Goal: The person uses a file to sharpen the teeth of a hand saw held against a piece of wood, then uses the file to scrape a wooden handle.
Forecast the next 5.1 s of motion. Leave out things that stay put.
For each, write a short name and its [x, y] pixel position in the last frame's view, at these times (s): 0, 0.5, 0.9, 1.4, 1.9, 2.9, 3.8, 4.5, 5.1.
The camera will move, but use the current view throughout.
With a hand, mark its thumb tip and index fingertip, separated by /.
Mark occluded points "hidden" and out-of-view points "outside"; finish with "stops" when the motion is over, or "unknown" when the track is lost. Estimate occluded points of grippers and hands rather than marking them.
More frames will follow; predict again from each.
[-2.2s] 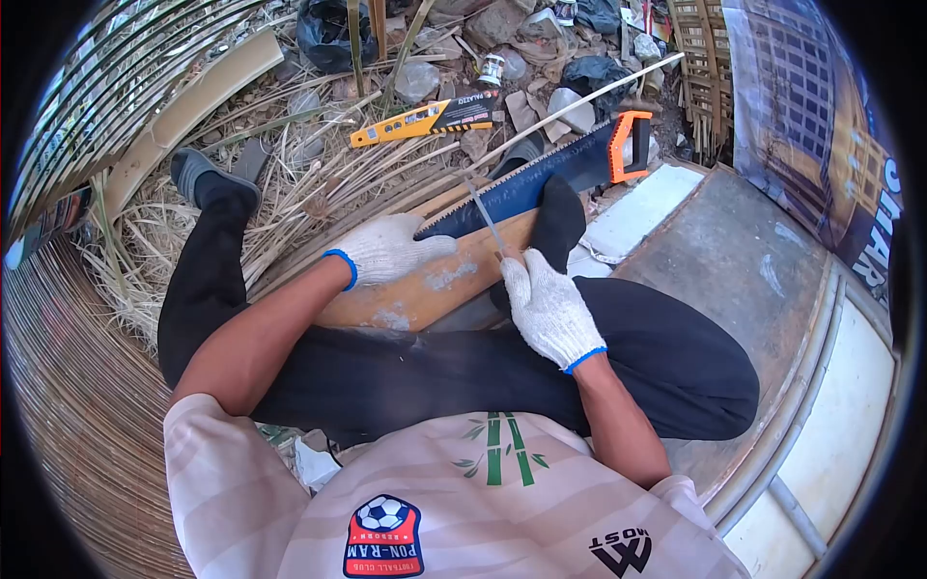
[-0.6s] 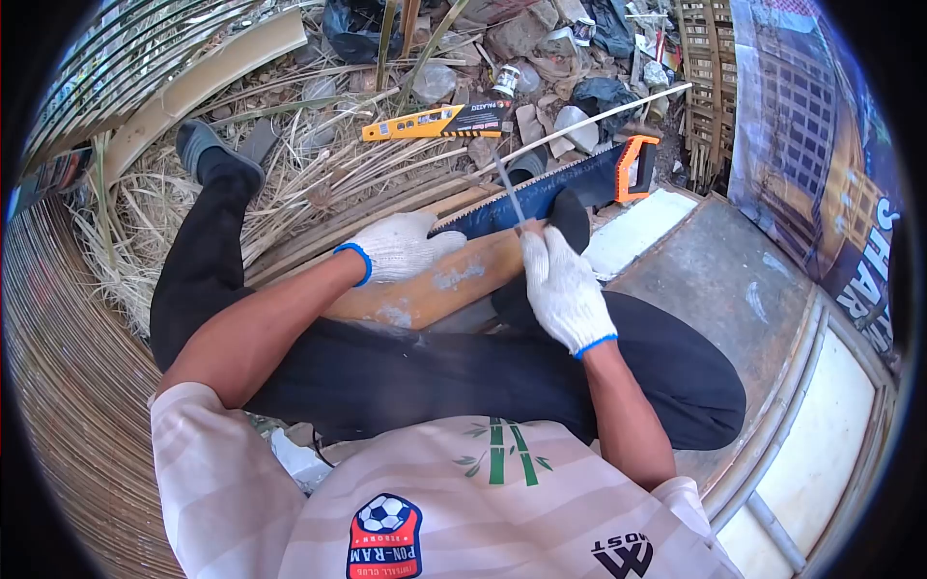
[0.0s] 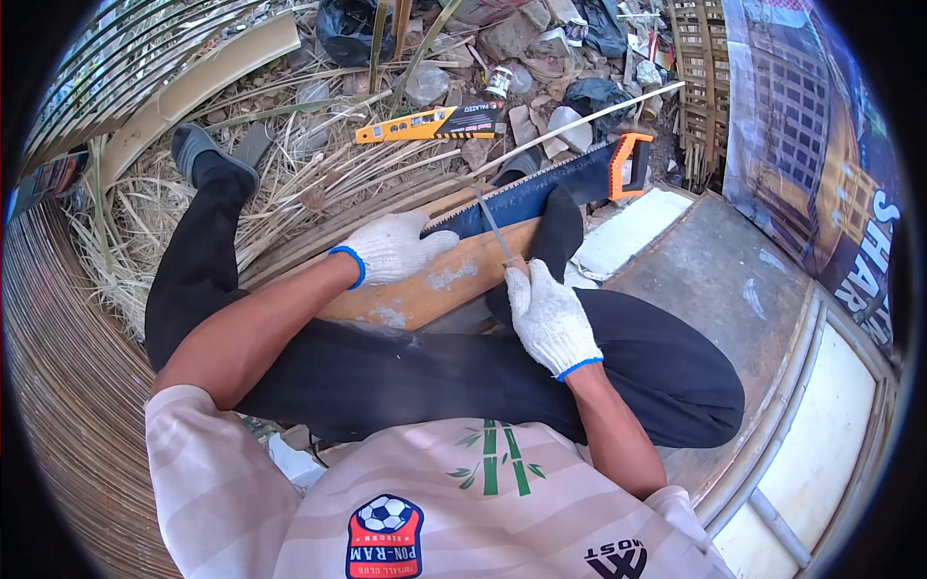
metal file with wooden handle: [507, 255] [511, 213] [510, 249] [510, 249] [507, 249] [512, 255] [511, 244] [516, 260] [511, 219]
right hand: [512, 276]/[521, 278] [516, 234]/[519, 234] [510, 279]/[522, 276] [512, 278]/[526, 275] [506, 262]/[519, 270] [513, 268]/[524, 277] [513, 254]/[520, 280] [517, 268]/[520, 300] [509, 224]/[512, 257]

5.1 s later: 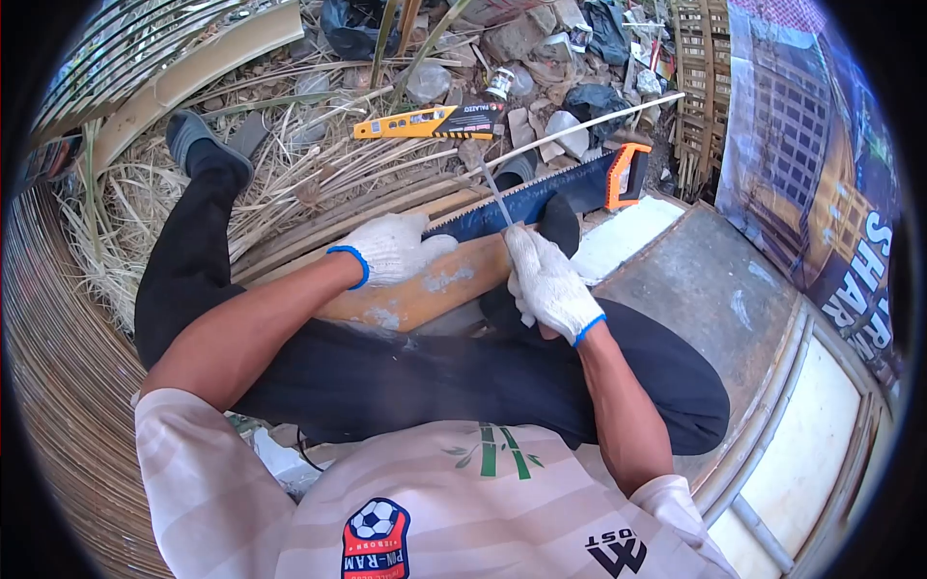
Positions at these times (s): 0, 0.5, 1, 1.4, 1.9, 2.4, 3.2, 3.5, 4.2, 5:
metal file with wooden handle: [511, 226] [506, 249] [510, 199] [534, 249] [501, 260] [506, 257] [508, 223] [496, 252] [485, 225] [498, 254]
right hand: [509, 231]/[510, 263] [508, 257]/[514, 287] [508, 194]/[507, 237] [537, 267]/[535, 273] [504, 273]/[513, 282] [511, 260]/[510, 301] [510, 225]/[509, 248] [501, 265]/[509, 277] [480, 235]/[496, 244] [504, 264]/[511, 280]

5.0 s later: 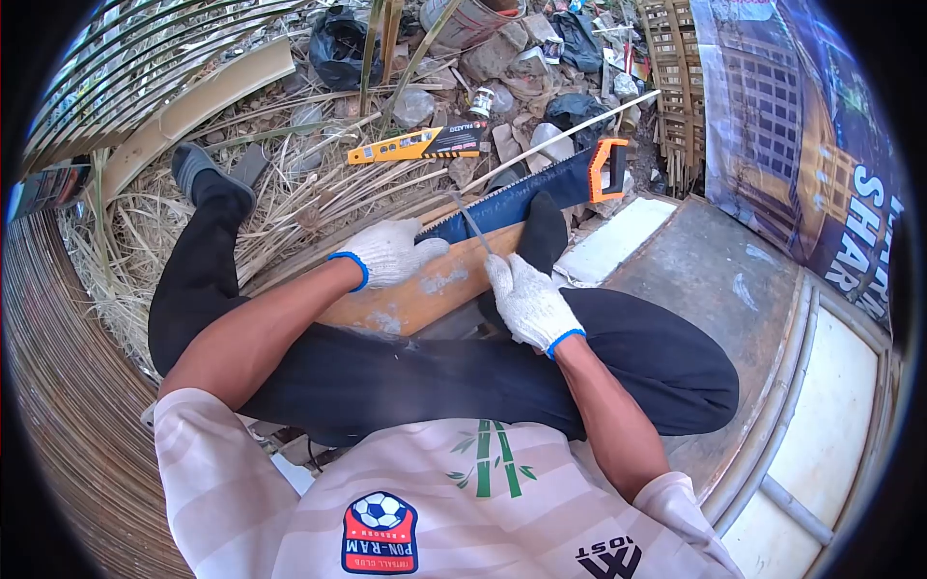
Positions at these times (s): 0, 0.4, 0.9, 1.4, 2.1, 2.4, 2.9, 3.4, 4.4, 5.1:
metal file with wooden handle: [488, 252] [466, 210] [560, 265] [538, 241] [488, 256] [479, 265] [482, 261] [478, 262] [485, 261] [487, 239]
left hand: [447, 245]/[414, 242] [444, 243]/[411, 241] [443, 246]/[413, 237] [440, 229]/[459, 204] [443, 238]/[411, 235] [437, 243]/[403, 248] [438, 244]/[404, 256] [430, 247]/[401, 252] stops
right hand: [493, 259]/[503, 277] [460, 214]/[473, 235] [566, 272]/[539, 304] [538, 253]/[516, 269] [494, 275]/[486, 272] [482, 283]/[480, 281] [482, 280]/[483, 278] [480, 282]/[482, 285] [487, 268]/[498, 280] [492, 246]/[494, 263]

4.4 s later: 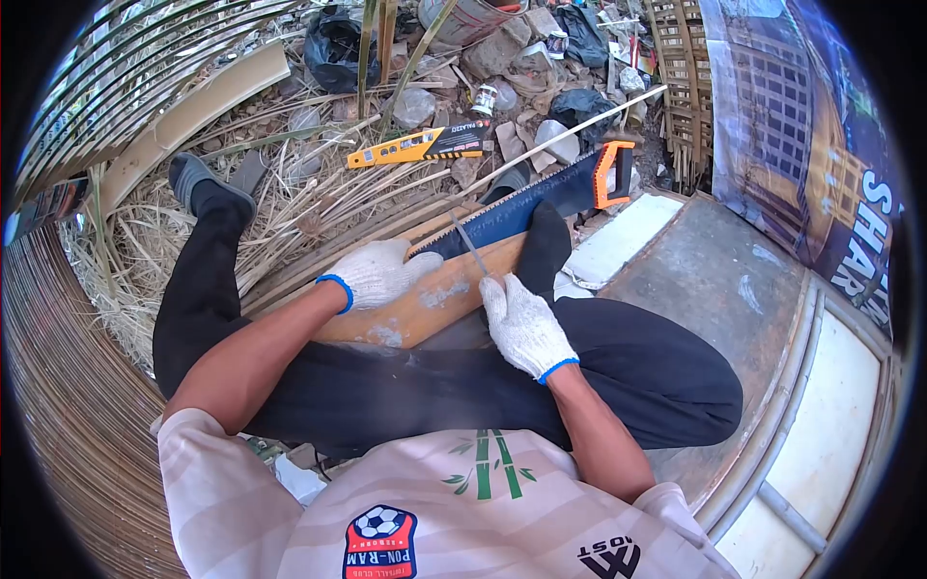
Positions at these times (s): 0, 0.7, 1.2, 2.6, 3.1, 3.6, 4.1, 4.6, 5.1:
metal file with wooden handle: [487, 275] [488, 253] [480, 264] [461, 222] [482, 275] [478, 273] [461, 233] [478, 272] [485, 278]
right hand: [488, 283]/[500, 293] [493, 262]/[495, 275] [480, 274]/[487, 279] [460, 228]/[474, 245] [486, 286]/[492, 303] [482, 286]/[493, 295] [469, 241]/[470, 258] [475, 286]/[490, 293] [484, 292]/[499, 301]

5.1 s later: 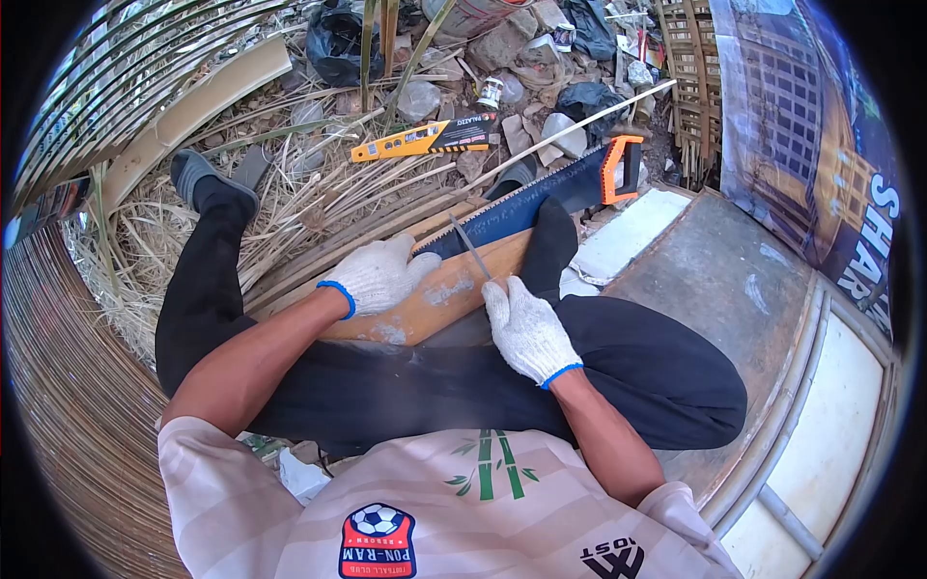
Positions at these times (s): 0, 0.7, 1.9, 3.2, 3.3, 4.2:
metal file with wooden handle: [490, 276] [492, 261] [458, 229] [482, 279] [482, 278] [468, 242]
right hand: [488, 290]/[504, 300] [493, 270]/[504, 281] [462, 237]/[473, 239] [479, 298]/[493, 300] [478, 296]/[493, 298] [473, 247]/[480, 264]

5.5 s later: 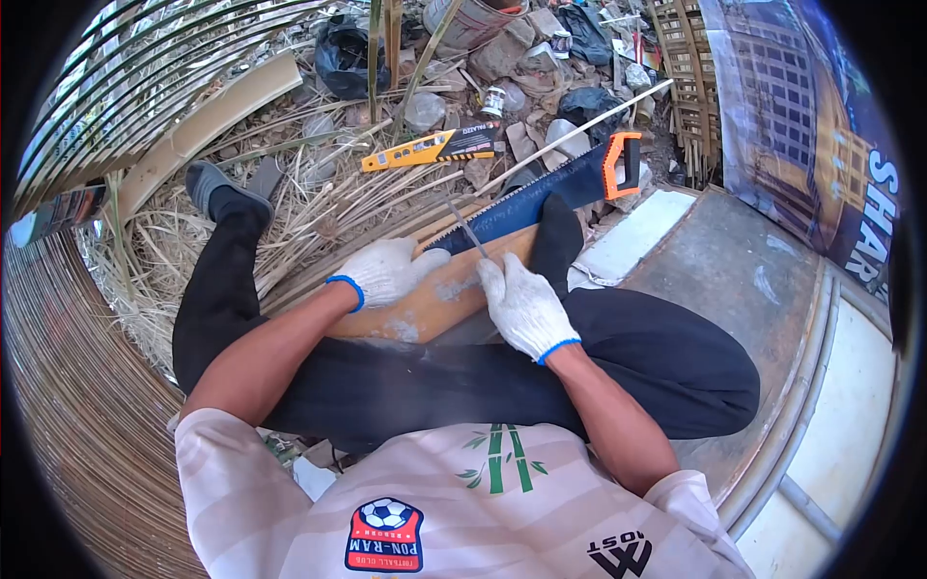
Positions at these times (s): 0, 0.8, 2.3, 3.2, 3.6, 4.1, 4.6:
metal file with wooden handle: [485, 256] [477, 249] [458, 231] [488, 273] stops
right hand: [486, 269]/[501, 274] [474, 260]/[496, 271] [458, 243]/[477, 249] [491, 280]/[503, 287] [495, 271]/[502, 311] stops

